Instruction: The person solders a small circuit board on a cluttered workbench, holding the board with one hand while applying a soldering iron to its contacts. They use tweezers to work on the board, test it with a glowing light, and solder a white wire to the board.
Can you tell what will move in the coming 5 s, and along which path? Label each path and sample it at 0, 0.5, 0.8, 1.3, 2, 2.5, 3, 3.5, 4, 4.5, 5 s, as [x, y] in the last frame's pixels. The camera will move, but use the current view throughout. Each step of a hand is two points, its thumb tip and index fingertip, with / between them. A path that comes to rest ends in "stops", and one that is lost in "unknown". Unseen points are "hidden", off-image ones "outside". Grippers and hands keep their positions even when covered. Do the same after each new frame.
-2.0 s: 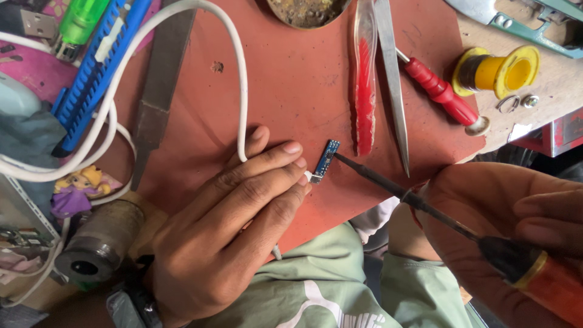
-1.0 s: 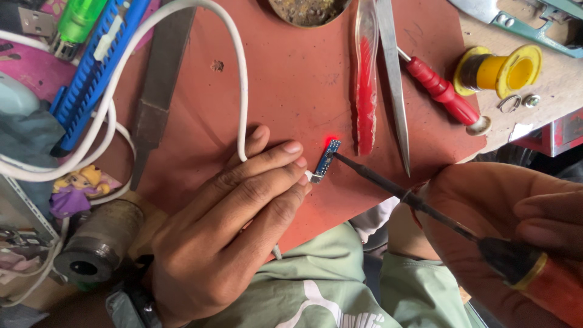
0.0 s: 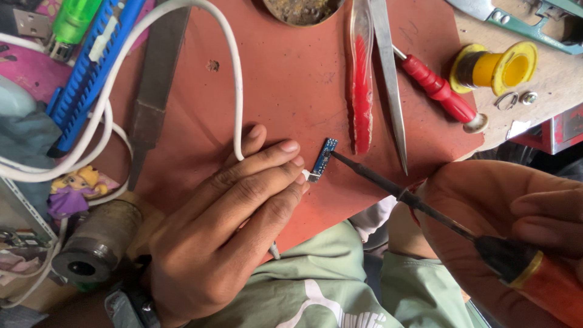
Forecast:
soldering iron with orange handle: [483, 243] [483, 243] [482, 243] [478, 242] [480, 242] [504, 241] [526, 215] [549, 187] outside [524, 195] [496, 219]
small blue circuit board: [324, 158] [324, 158] [328, 152] [331, 148] [330, 147] [326, 155] [319, 160] [319, 160] [319, 160] [321, 149] [322, 149]
right hand: [523, 215]/[447, 197] [519, 214]/[459, 192] [520, 211]/[449, 194] [518, 213]/[458, 189] [517, 211]/[451, 194] [512, 205]/[448, 213] unknown

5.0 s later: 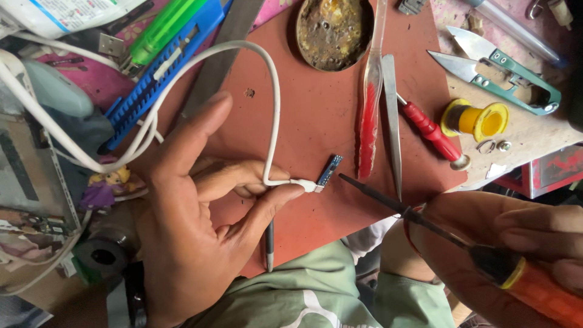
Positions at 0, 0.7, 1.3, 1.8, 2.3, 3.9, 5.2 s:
soldering iron with orange handle: [477, 253] [503, 246] [479, 238] [472, 239] [475, 244] [469, 244] [467, 250]
white USB cable: [232, 44] [244, 56] [264, 63] [269, 67] [273, 70] [274, 63] [275, 64]
left hand: [294, 188]/[210, 106] [300, 201]/[242, 127] [302, 213]/[256, 141] [309, 210]/[268, 138] [312, 212]/[280, 143] [298, 220]/[260, 144] [298, 226]/[261, 149]
right hand: [548, 299]/[542, 272] outside/[545, 255] [561, 320]/[551, 255] [559, 323]/[545, 255] [556, 322]/[549, 262] [547, 315]/[542, 271] outside

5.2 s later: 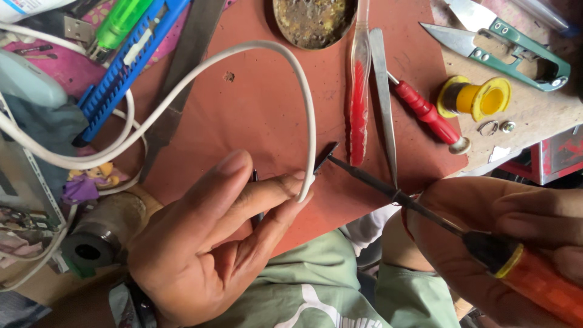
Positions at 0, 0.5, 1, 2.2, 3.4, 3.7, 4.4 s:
soldering iron with orange handle: [471, 239] [472, 238] [475, 240] [492, 244] [466, 243] stops
white USB cable: [255, 44] [255, 44] [255, 45] [243, 17] [253, 18] stops
left hand: [290, 217]/[242, 135] [288, 221]/[243, 135] [292, 219]/[248, 137] [284, 184]/[176, 112] [276, 167]/[184, 90] [276, 166]/[185, 95] [278, 165]/[180, 93]
right hand: outside [562, 143]/[566, 111] [495, 210]/[459, 194] [498, 215]/[440, 235] [495, 219]/[445, 210] [498, 223]/[439, 213] [502, 234]/[439, 215]

